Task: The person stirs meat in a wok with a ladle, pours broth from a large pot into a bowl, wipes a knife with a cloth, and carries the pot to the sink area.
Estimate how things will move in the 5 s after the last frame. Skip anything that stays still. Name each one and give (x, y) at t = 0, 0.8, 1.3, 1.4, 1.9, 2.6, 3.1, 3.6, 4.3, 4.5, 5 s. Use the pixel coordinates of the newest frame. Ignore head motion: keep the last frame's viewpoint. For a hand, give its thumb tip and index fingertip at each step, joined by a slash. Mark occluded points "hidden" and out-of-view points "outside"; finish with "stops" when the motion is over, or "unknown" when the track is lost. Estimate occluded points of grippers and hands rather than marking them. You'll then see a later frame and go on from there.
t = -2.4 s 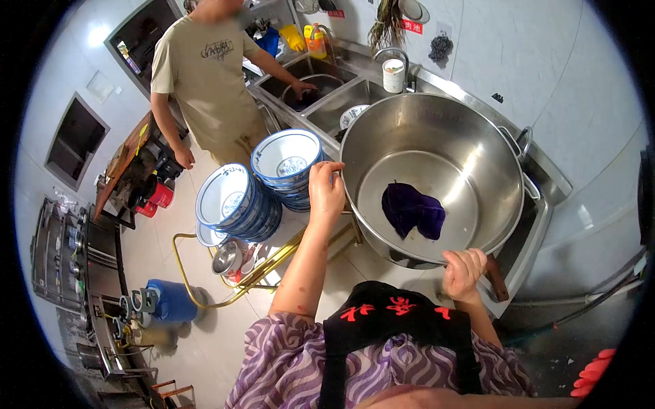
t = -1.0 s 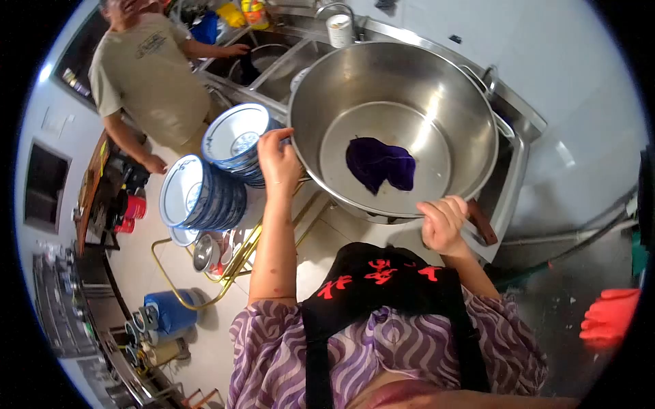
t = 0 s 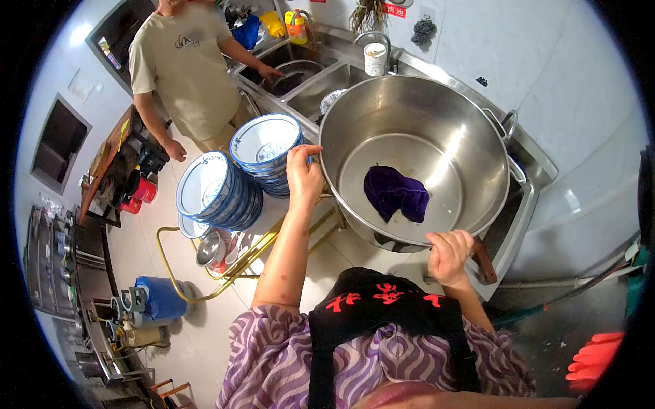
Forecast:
large stainless steel pot: (413, 162) (422, 160) (419, 164) (419, 162) (416, 162) (409, 164) (413, 162) (413, 162) (421, 161) stops
right hand: (436, 244)/(432, 234) (441, 245)/(435, 237) (458, 185)/(452, 179) (464, 181)/(456, 172) (492, 206)/(488, 196) stops

